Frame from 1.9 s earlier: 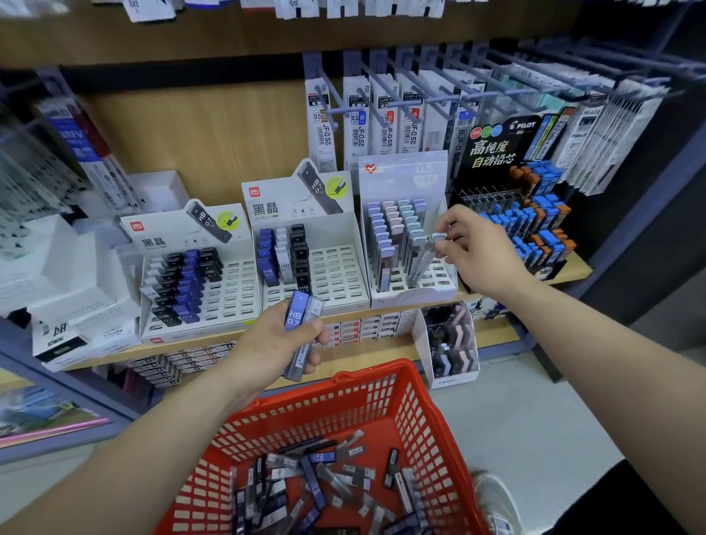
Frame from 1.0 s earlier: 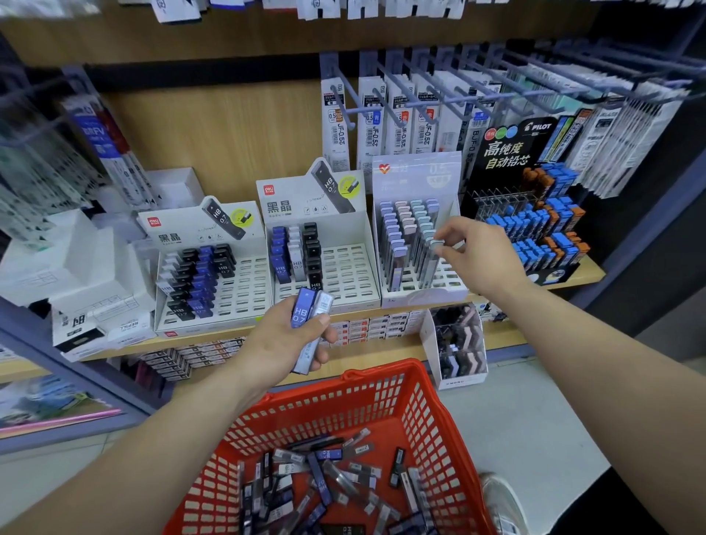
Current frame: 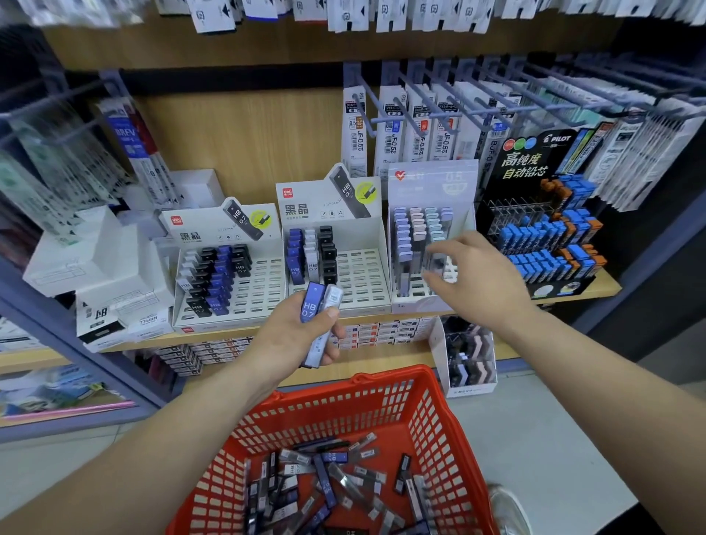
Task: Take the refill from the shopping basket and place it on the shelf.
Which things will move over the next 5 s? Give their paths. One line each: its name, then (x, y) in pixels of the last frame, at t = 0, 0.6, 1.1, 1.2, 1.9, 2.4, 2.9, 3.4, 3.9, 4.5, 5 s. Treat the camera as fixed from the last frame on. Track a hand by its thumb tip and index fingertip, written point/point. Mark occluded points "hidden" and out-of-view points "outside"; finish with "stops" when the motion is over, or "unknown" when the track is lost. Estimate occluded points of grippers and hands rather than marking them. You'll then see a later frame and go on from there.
white refill case: (323, 324) (334, 329) (338, 336) (336, 330) (346, 280) (319, 271) (318, 273) (316, 267) stops
blue HB refill case: (312, 302) (323, 305) (329, 310) (324, 311) (277, 309) (250, 320) (248, 313) (283, 331) (262, 314) (247, 307) (243, 306)
blue HB refill case: hidden hidden hidden hidden hidden (228, 318) (227, 310) (265, 324) (298, 293) (304, 273) (296, 275)
left hand: (334, 305)/(338, 302) (346, 309)/(350, 305) (353, 314)/(356, 309) (346, 313)/(351, 310) (284, 314)/(288, 306) (248, 328)/(246, 312) (243, 320)/(242, 312) (290, 339)/(285, 327) (261, 323)/(270, 321) (234, 318)/(250, 322) (240, 316)/(237, 297)
right hand: (427, 267)/(429, 243) (450, 269)/(444, 246) (346, 300)/(353, 297) (347, 295)/(352, 297) (359, 265)/(361, 255) (317, 259)/(312, 256) (308, 262)/(305, 262) (268, 312)/(285, 320) (321, 270)/(317, 262) (314, 262)/(306, 259) (303, 266)/(294, 263)

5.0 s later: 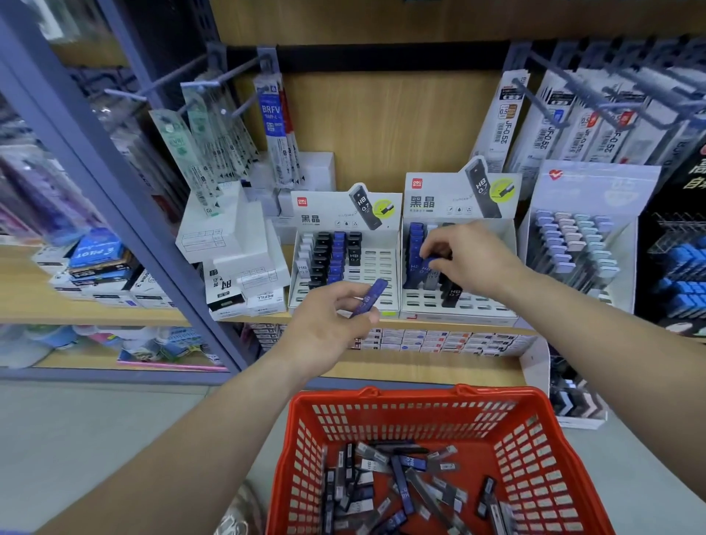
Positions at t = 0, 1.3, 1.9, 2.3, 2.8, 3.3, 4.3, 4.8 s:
blue HB refill case: (370, 298) (410, 271) (421, 276) (414, 280) (412, 277) (412, 277) hidden hidden
left hand: (379, 309)/(379, 289) (402, 294)/(397, 282) (405, 328)/(409, 298) (405, 331)/(405, 298) (401, 405)/(393, 376) outside/(374, 512) outside/(379, 515) outside/(379, 519)
right hand: (431, 264)/(422, 259) (429, 253)/(429, 243) (433, 268)/(425, 261) (417, 267)/(410, 259) (471, 363)/(473, 342) outside/(470, 498) (418, 530)/(422, 507) (392, 511)/(419, 510)

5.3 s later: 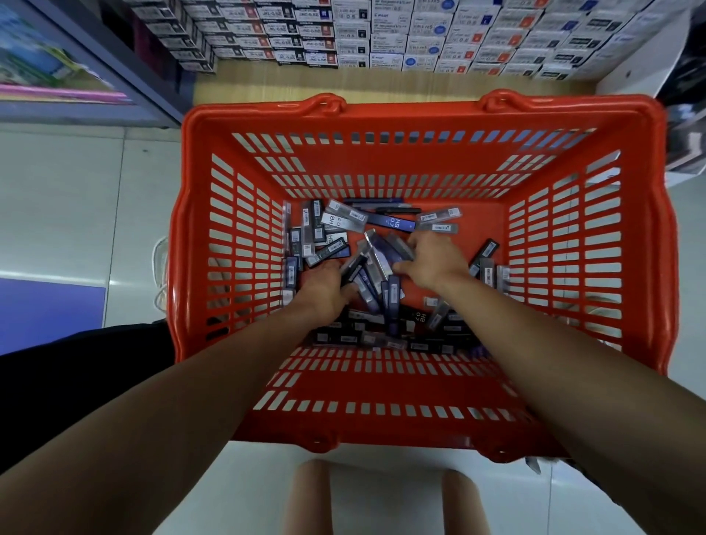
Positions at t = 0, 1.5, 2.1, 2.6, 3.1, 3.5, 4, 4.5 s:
clear refill case with light blue cap: (399, 247) (391, 259) (397, 273) (406, 279) (431, 247) (438, 233) (518, 211) hidden
bunch of refill cases: (364, 278) (362, 265) (363, 270) (363, 274) (366, 246) (393, 255) (361, 258) hidden
left hand: (355, 283)/(343, 273) (366, 260)/(358, 256) unknown
right hand: (394, 264)/(408, 259) (378, 267)/(381, 268) (380, 268)/(377, 260) (387, 264)/(384, 259) (403, 203)/(397, 221) (405, 210)/(405, 232) (475, 167)/(467, 182) unknown

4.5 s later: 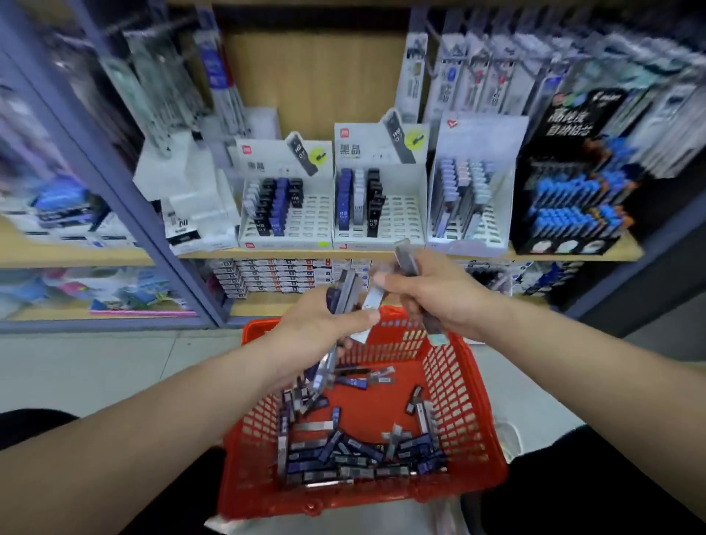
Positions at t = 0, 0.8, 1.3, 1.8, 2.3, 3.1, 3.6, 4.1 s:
clear refill case with light blue cap: (420, 292) (389, 276) (395, 285) (425, 248) (515, 189) (498, 183) (498, 175) hidden
white refill case: (370, 309) (340, 236) (353, 253) (373, 263) (413, 226) (411, 223) (408, 219) (428, 224)
bunch of refill cases: (336, 320) (312, 267) (325, 270) (343, 282) (383, 252) (385, 244) stops
left hand: (380, 310)/(370, 315) (348, 243)/(331, 260) (358, 266)/(338, 269) (379, 272)/(357, 286) (415, 238)/(397, 241) (413, 234)/(401, 236) (413, 230)/(396, 233) (420, 233)/(410, 230)
right hand: (373, 273)/(380, 285) (377, 264)/(358, 257) (397, 288)/(385, 274) (453, 219)/(438, 224) (531, 166)/(531, 166) (506, 171)/(509, 165) (498, 165)/(499, 155) (439, 198)/(446, 199)

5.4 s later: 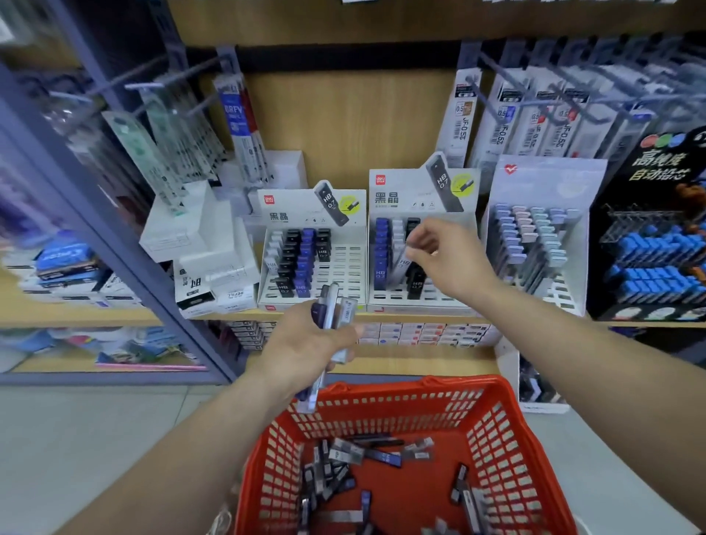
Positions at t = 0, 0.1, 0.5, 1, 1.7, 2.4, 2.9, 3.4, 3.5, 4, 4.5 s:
white refill case: (344, 325) (343, 325) (349, 323) (386, 339) (372, 324) (285, 261) (271, 264) stops
clear refill case with lavender cap: hidden hidden hidden hidden (328, 334) (215, 360) (177, 379) (190, 373) (195, 371) (273, 368) (415, 304)
black refill case: hidden hidden hidden hidden hidden hidden hidden hidden hidden (271, 325) (344, 313)
bunch of refill cases: (321, 342) (319, 342) (324, 342) (358, 349) (319, 340) (209, 375) (170, 383) (179, 382) (184, 381) (254, 381) (324, 362)
left hand: (362, 321)/(352, 331) (362, 320)/(350, 333) (365, 318)/(353, 327) (407, 339)/(398, 337) (368, 322)/(354, 309) (239, 335)/(238, 340) (203, 344)/(215, 339) (215, 333)/(218, 348) (224, 333)/(221, 347) (311, 330)/(303, 343) (386, 315)/(369, 328)
right hand: (407, 251)/(409, 248) (404, 256)/(407, 253) (403, 262)/(402, 265) (390, 312)/(389, 311) (390, 346)/(397, 327) (283, 246)/(292, 242) (269, 260)/(269, 256) (267, 259)/(265, 263) (247, 256)/(240, 257) (293, 302)/(299, 307) (441, 286)/(445, 288)

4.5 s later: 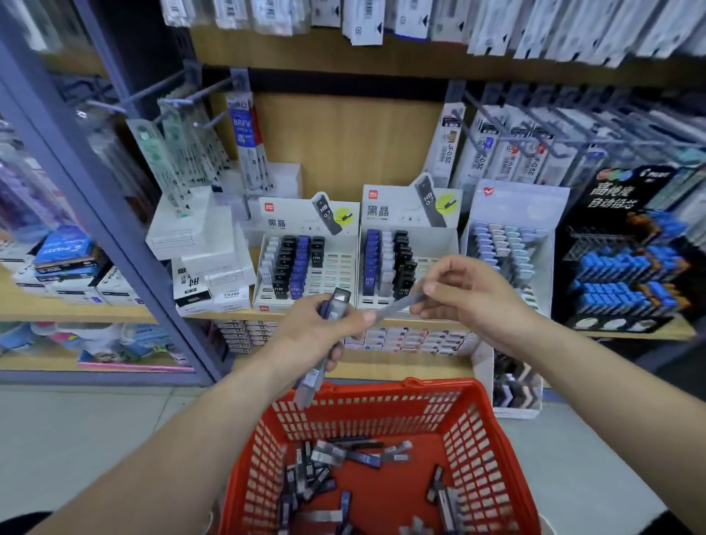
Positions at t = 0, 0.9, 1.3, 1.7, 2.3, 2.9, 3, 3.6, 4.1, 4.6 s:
clear refill case with lavender cap: (399, 304) (410, 336) (453, 314) (557, 280) (551, 254) (541, 255) (543, 255) (545, 248) (534, 251) (545, 250)
black refill case: (336, 310) (348, 308) (368, 312) (413, 311) (426, 308) (425, 307) (424, 307) (423, 306) (421, 308) (435, 318)
bunch of refill cases: (318, 353) (336, 349) (357, 353) (400, 352) (415, 348) (412, 347) (412, 346) (411, 346) (409, 348) (410, 360)
left hand: (374, 313)/(359, 324) (381, 317)/(366, 309) (394, 316)/(390, 323) (438, 317)/(432, 324) (449, 317)/(441, 320) (447, 318)/(441, 320) (446, 318)/(440, 320) (446, 316)/(440, 318) (444, 318)/(438, 320) (460, 332)/(445, 332)
right hand: (423, 290)/(426, 291) (397, 330)/(383, 281) (454, 282)/(462, 269) (561, 245)/(567, 241) (559, 244)/(567, 242) (544, 231)/(540, 228) (547, 232)/(543, 230) (556, 237)/(558, 236) (538, 242)/(532, 236) (442, 299)/(442, 299)

